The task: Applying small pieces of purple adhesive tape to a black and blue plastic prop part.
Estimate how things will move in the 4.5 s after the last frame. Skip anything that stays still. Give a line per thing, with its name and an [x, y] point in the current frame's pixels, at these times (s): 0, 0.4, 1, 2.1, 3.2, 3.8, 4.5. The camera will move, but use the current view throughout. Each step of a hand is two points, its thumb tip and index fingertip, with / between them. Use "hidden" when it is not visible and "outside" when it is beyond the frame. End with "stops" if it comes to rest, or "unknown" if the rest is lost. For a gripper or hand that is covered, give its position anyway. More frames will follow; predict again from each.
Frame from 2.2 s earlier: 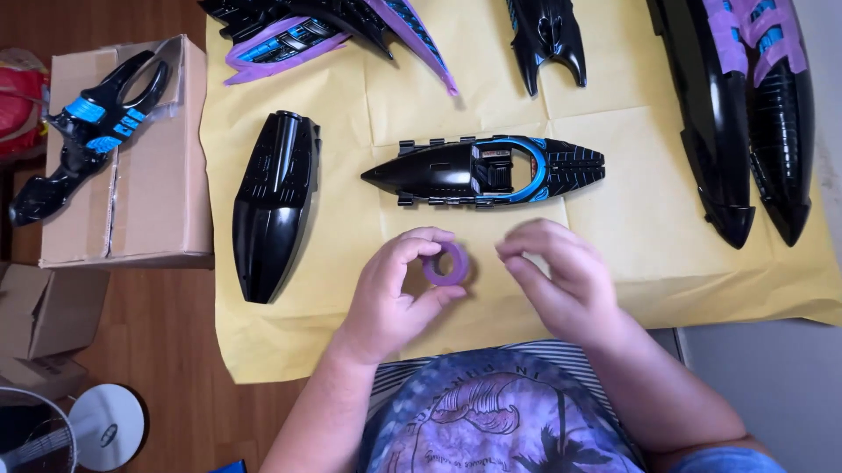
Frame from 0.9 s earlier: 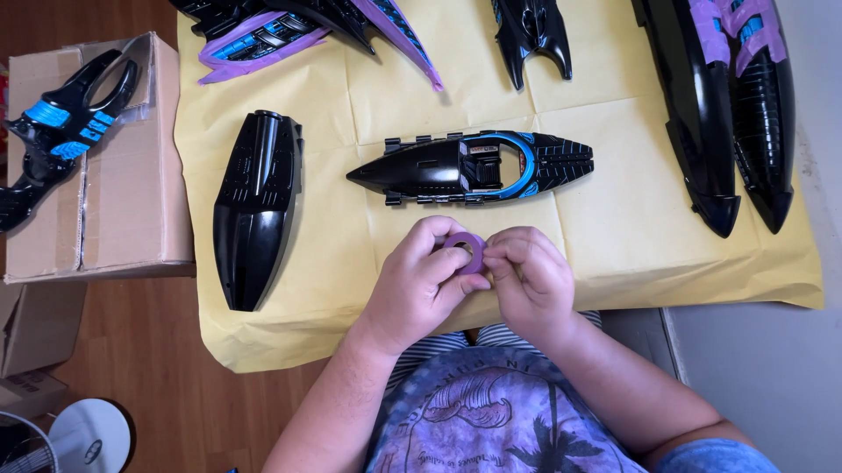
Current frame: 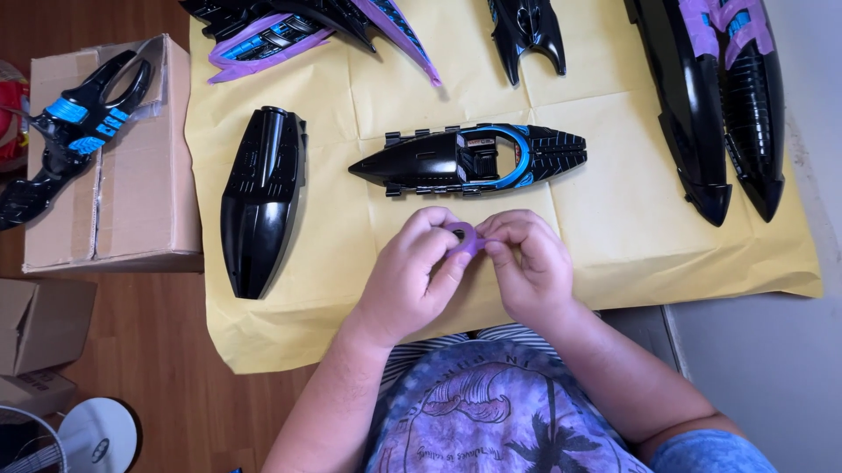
purple tape roll: [460, 239] [446, 244] [448, 254] [322, 203] stops
black prop part with blue ring: [468, 160] [468, 160] [468, 160] [477, 159] [465, 201] stops
small purple tape piece: hidden hidden hidden [599, 175] [549, 190] stops
left hand: [473, 249]/[453, 255] [463, 247]/[441, 255] [468, 266]/[440, 266] [474, 193]/[468, 119] [486, 235]/[457, 169] [488, 234]/[458, 169] [477, 206]/[463, 170]
right hand: [488, 238]/[488, 244] [504, 230]/[503, 211] [471, 256]/[472, 248] [599, 180]/[622, 148] [550, 182]/[551, 172] [552, 182]/[546, 174] [559, 188]/[552, 185]

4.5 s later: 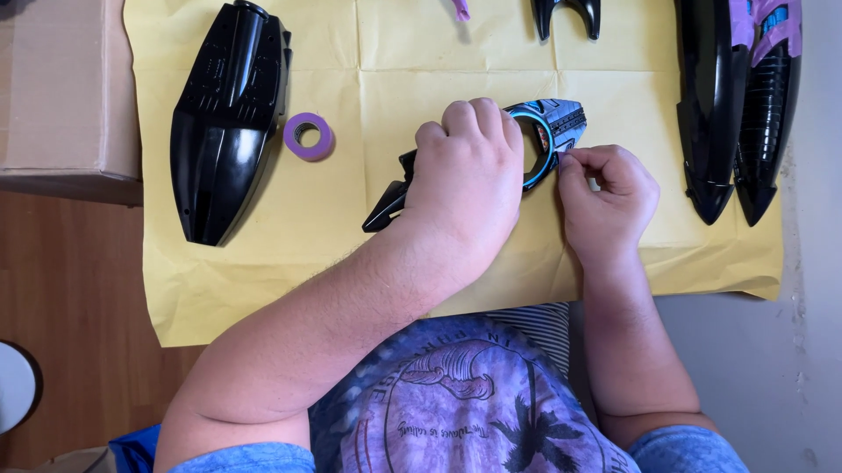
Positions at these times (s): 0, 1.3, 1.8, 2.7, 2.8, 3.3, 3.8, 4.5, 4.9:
small purple tape piece: [562, 160] hidden hidden [559, 168] [558, 170] [558, 168] [551, 163] [560, 150] [585, 154]
left hand: [489, 167]/[482, 123] [483, 159]/[486, 122] [484, 154]/[489, 120] [484, 157]/[482, 118] [486, 160]/[482, 116] [483, 184]/[474, 120] [485, 198]/[466, 122] [492, 190]/[455, 116] [505, 205]/[467, 125]
right hand: [573, 160]/[569, 156] [571, 156]/[568, 159] [572, 157]/[568, 161] [566, 146]/[576, 128] [567, 142]/[575, 127] [563, 153]/[568, 128] [549, 174]/[563, 131] [568, 157]/[603, 114] [595, 143]/[623, 126]

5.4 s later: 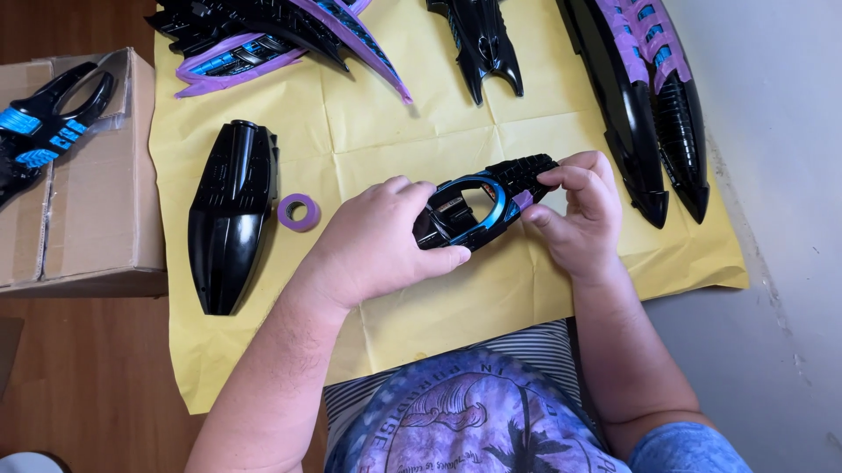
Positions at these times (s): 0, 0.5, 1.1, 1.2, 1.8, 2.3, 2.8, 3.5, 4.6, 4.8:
purple tape roll: [299, 213] [299, 213] [299, 213] [299, 213] [299, 213] [375, 243] [432, 267] hidden hidden [320, 201]
black prop part with blue ring: [442, 219] [443, 229] [437, 220] [438, 219] [440, 184] stops
small purple tape piece: [524, 201] [523, 214] [511, 192] [512, 191] [502, 170] stops
small purple tape piece: hidden hidden hidden hidden hidden hidden hidden hidden [541, 226] [560, 226]
left hand: [463, 261]/[433, 197] [466, 268]/[432, 214] [462, 244]/[422, 183] [461, 245]/[421, 182] [415, 206]/[391, 168] [374, 252]/[364, 247] [446, 277]/[427, 278] [441, 260]/[440, 265] [404, 195]/[386, 159] [462, 226]/[442, 143]
right hand: [520, 214]/[544, 172] [520, 207]/[540, 184] [522, 188]/[530, 158] [521, 188]/[530, 159] [526, 183]/[534, 159] [512, 211]/[507, 204] [464, 258]/[468, 262] [447, 265]/[446, 259] [547, 228]/[558, 195] [557, 227]/[559, 215]

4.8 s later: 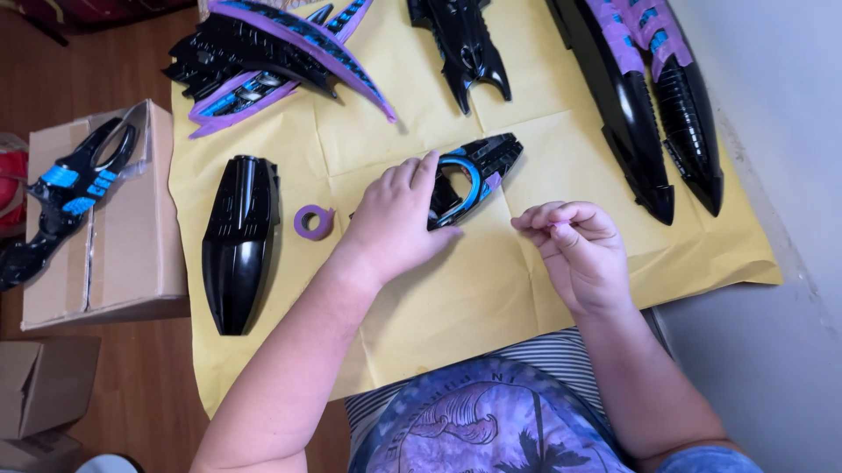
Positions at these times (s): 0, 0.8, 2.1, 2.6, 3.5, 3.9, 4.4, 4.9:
black prop part with blue ring: [432, 196] [459, 217] [463, 220] stops
small purple tape piece: [555, 229] [531, 209] [511, 208] stops
left hand: [458, 234]/[431, 154] [495, 253]/[429, 170] [499, 258]/[437, 177] [499, 260]/[439, 178] [498, 262]/[440, 181] [496, 263]/[443, 182] [498, 265]/[437, 181] [500, 265]/[433, 181]
right hand: [553, 229]/[552, 217] [530, 211]/[532, 202] [511, 201]/[512, 203] [511, 203]/[512, 205] [511, 204]/[511, 207] [513, 207]/[511, 206] [510, 206]/[512, 210] [507, 212]/[517, 214]

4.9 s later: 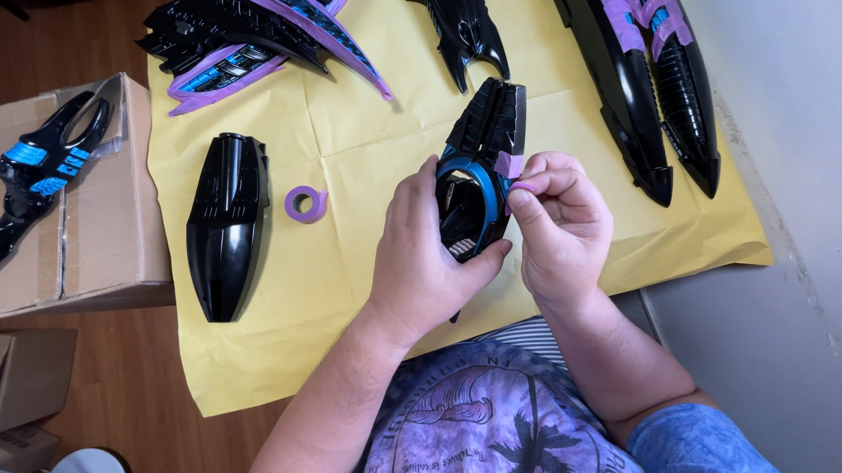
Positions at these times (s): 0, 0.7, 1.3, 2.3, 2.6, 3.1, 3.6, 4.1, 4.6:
purple tape roll: [304, 205] [304, 205] [304, 205] [307, 204] [308, 204] [413, 291] [392, 273] [410, 275] [358, 247]
black prop part with blue ring: [467, 206] [472, 215] [460, 218] [406, 206] stops
small purple tape piece: [508, 166] [513, 179] [496, 171] [451, 155] stops
small purple tape piece: [517, 192] [518, 205] [496, 194] [450, 170] stops
left hand: [505, 246]/[437, 158] [507, 255]/[438, 166] [492, 252]/[465, 183] [370, 207]/[345, 182] [326, 229]/[307, 216] [423, 308]/[411, 302] [420, 278]/[404, 283] [421, 280]/[407, 282] [369, 249]/[370, 265]
right hand: [512, 191]/[524, 193] [521, 183]/[547, 145] [495, 222]/[545, 121] [537, 190]/[542, 159] [530, 193]/[532, 167] [442, 301]/[433, 267] [462, 283]/[463, 280] [439, 285]/[438, 273] [453, 360]/[447, 349]

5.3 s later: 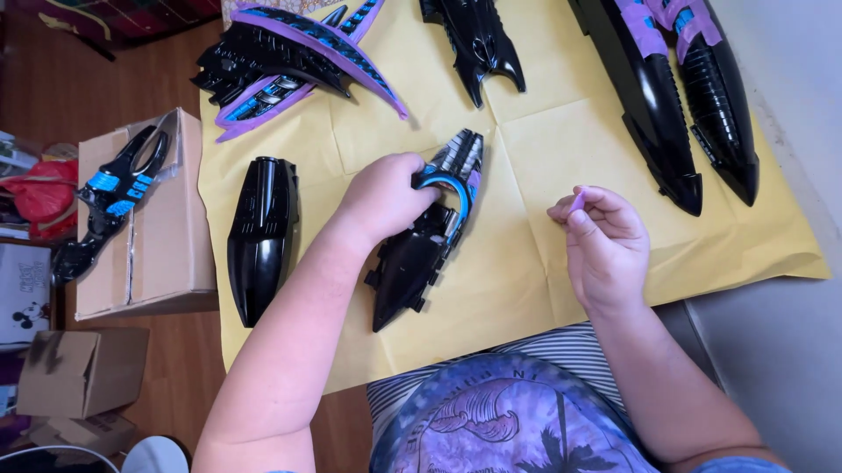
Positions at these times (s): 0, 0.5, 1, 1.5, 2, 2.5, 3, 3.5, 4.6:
black prop part with blue ring: [426, 229] [416, 239] [433, 288] [448, 299] [450, 303] [450, 307] [447, 310] stops
small purple tape piece: [474, 179] [422, 188] [430, 255] [446, 263] [456, 279] [456, 284] [453, 288] stops
small purple tape piece: [472, 193] [442, 204] [448, 265] [464, 273] [466, 281] [465, 284] [462, 288] [466, 289] [467, 292]
small purple tape piece: [578, 201] [551, 232] [482, 282] [476, 298] [463, 304] [464, 309] stops
left hand: [436, 195]/[423, 178] [405, 222]/[398, 207] [421, 290]/[411, 255] [439, 296]/[432, 270] [450, 304]/[456, 285] [451, 315]/[456, 286] [456, 321]/[460, 289] [463, 312]/[461, 293] [460, 311]/[459, 302]
right hand: [571, 213]/[582, 191] [549, 228]/[549, 225] [483, 280]/[481, 260] [480, 289]/[477, 290] [480, 303]/[486, 263] [477, 304]/[479, 270] [477, 306]/[477, 273] stops

